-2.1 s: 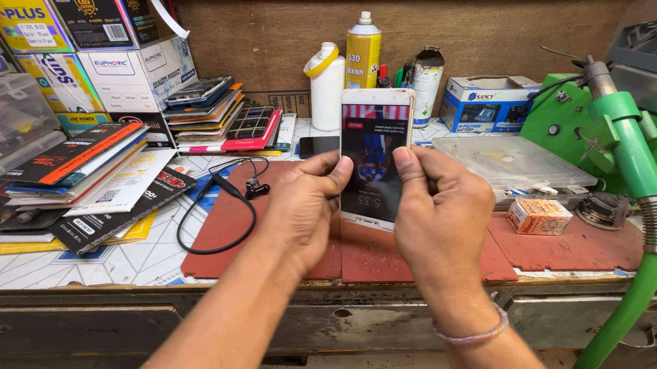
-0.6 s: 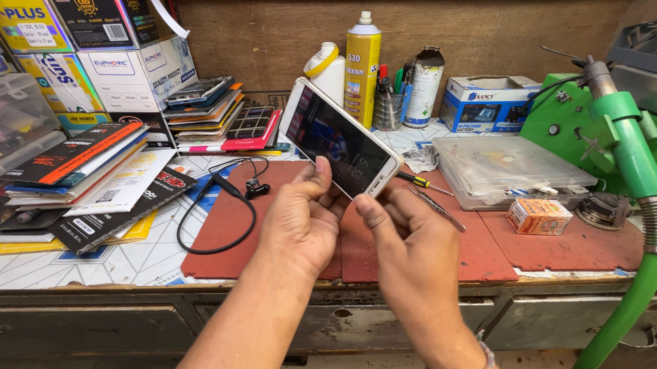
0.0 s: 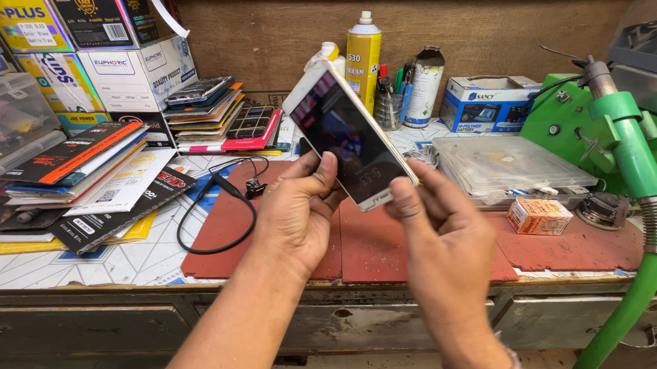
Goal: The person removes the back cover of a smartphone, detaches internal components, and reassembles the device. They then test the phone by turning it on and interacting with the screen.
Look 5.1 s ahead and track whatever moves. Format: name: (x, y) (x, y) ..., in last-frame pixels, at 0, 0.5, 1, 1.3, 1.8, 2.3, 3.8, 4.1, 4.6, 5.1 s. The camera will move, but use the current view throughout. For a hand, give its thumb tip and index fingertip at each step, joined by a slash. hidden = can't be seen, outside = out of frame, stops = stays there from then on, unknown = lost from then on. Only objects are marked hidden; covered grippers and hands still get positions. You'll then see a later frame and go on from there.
white and gold smartphone: (349, 136) (370, 147) (388, 179) (375, 183) (368, 190) (382, 187) (362, 178) (356, 186) (349, 201) (354, 206)
left hand: (329, 159)/(335, 143) (354, 166)/(357, 149) (360, 186)/(365, 166) (346, 182)/(359, 160) (350, 182)/(351, 164) (338, 145)/(343, 127) (337, 172)/(335, 161) (334, 166)/(338, 154) (343, 187)/(343, 175) (350, 190)/(348, 177)
right hand: (400, 185)/(407, 160) (406, 160)/(405, 145) (442, 152)/(428, 137) (418, 177)/(424, 150) (405, 198)/(409, 181) (427, 185)/(415, 187) (407, 190)/(403, 172) (392, 196)/(396, 176) (374, 213)/(373, 180) (363, 196)/(362, 188)

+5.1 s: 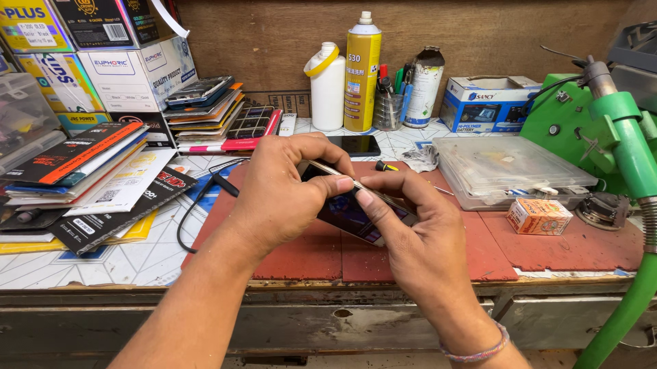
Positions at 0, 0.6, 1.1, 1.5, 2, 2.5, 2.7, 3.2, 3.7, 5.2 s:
white and gold smartphone: (354, 205) (365, 199) (365, 200) (367, 200) (361, 196) (359, 199) (359, 200) (356, 204) (360, 206) (367, 200)
left hand: (349, 188)/(348, 176) (362, 173)/(362, 170) (365, 166)/(360, 130) (367, 167)/(362, 134) (362, 173)/(356, 161) (361, 181)/(356, 168) (360, 183)/(355, 168) (354, 186)/(356, 168) (355, 186)/(354, 159) (367, 166)/(371, 154)
right hand: (363, 195)/(362, 187) (375, 192)/(372, 171) (378, 190)/(376, 170) (379, 189)/(373, 170) (383, 188)/(379, 175) (381, 193)/(375, 179) (381, 193)/(375, 178) (390, 195)/(377, 185) (394, 198)/(389, 184) (393, 185)/(394, 175)

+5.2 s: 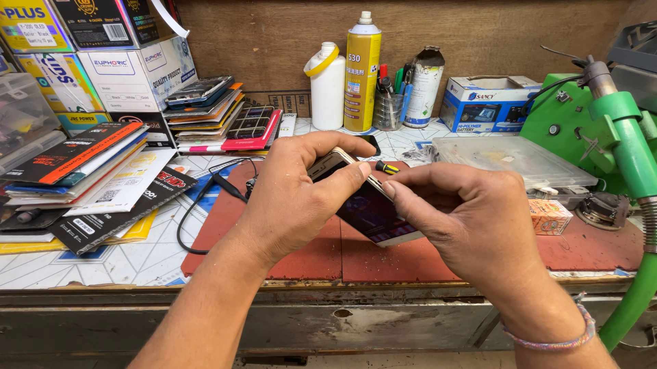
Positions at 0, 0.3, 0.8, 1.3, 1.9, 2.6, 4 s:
small thin metal pry blade: hidden hidden hidden (421, 204) (419, 191) (391, 189) (389, 190)
right hand: (394, 187)/(395, 176) (414, 178)/(411, 172) (430, 211)/(438, 198) (427, 216)/(435, 209) (425, 197)/(439, 210) (409, 196)/(403, 182) (415, 198)/(404, 192)

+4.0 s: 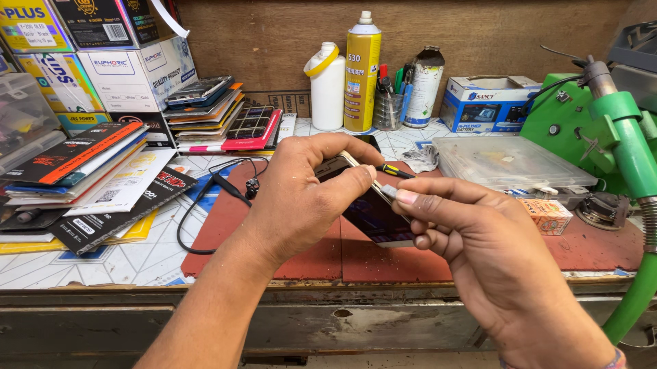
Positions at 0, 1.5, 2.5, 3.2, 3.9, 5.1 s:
small thin metal pry blade: (389, 191) (392, 192) (385, 197) (382, 195) (376, 193) (379, 190)
left hand: (369, 172)/(378, 167) (378, 178)/(389, 170) (371, 175)/(377, 171) (368, 166)/(372, 162) (366, 165)/(370, 164) (374, 159)/(376, 159)
right hand: (415, 198)/(404, 192) (416, 199)/(407, 200) (402, 205)/(398, 198) (400, 206)/(395, 199) (389, 206)/(382, 193) (387, 204)/(392, 194)

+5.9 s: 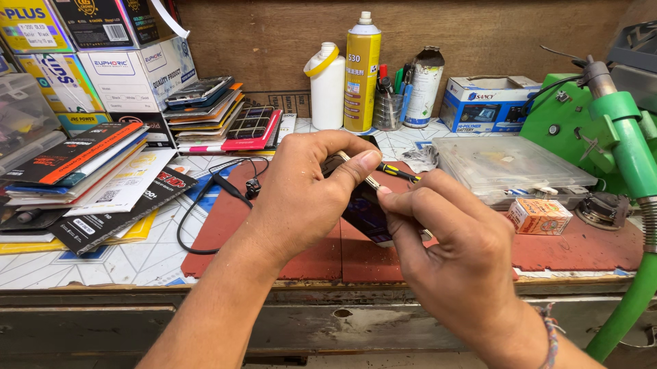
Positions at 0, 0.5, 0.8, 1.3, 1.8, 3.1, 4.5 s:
white and gold smartphone: (364, 202) (364, 202) (365, 202) (356, 201) (355, 204) (332, 219) (331, 217)
left hand: (375, 158)/(377, 162) (376, 160)/(375, 161) (375, 159)/(377, 160) (363, 194)/(363, 180) (356, 193)/(361, 178) (319, 207)/(322, 199) (317, 199)/(312, 192)
right hand: (390, 209)/(393, 199) (389, 202)/(390, 189) (395, 199)/(395, 191) (398, 196)/(399, 185) (390, 200)/(390, 188) (353, 203)/(356, 200) (347, 194)/(353, 189)

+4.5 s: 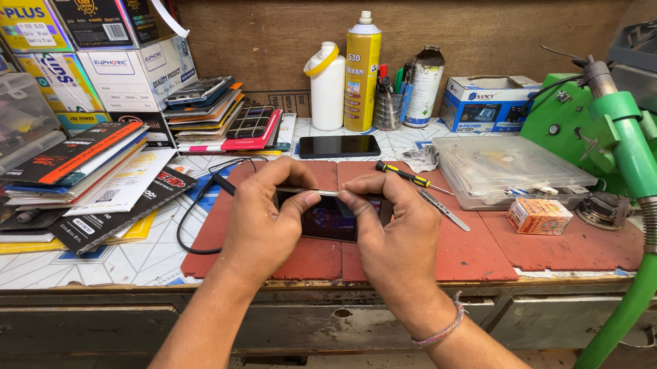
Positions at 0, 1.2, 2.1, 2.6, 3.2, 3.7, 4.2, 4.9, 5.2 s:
white and gold smartphone: (331, 215) (331, 215) (361, 172) (365, 171) (358, 176) (358, 182) (354, 181) (354, 183) (345, 168)
left hand: (316, 197)/(311, 190) (313, 201)/(305, 180) (309, 161)/(335, 181) (345, 165)/(365, 184) (348, 173)/(366, 179) (348, 176)/(362, 182) (343, 173)/(362, 179) (341, 178)/(362, 178) (339, 165)/(353, 161)
right hand: (346, 191)/(352, 187) (348, 211)/(349, 195) (400, 170)/(393, 160) (406, 171)/(391, 168) (387, 186)/(389, 151) (384, 191)/(388, 157) (380, 192)/(404, 147) (378, 196)/(405, 144) (379, 193)/(409, 171)

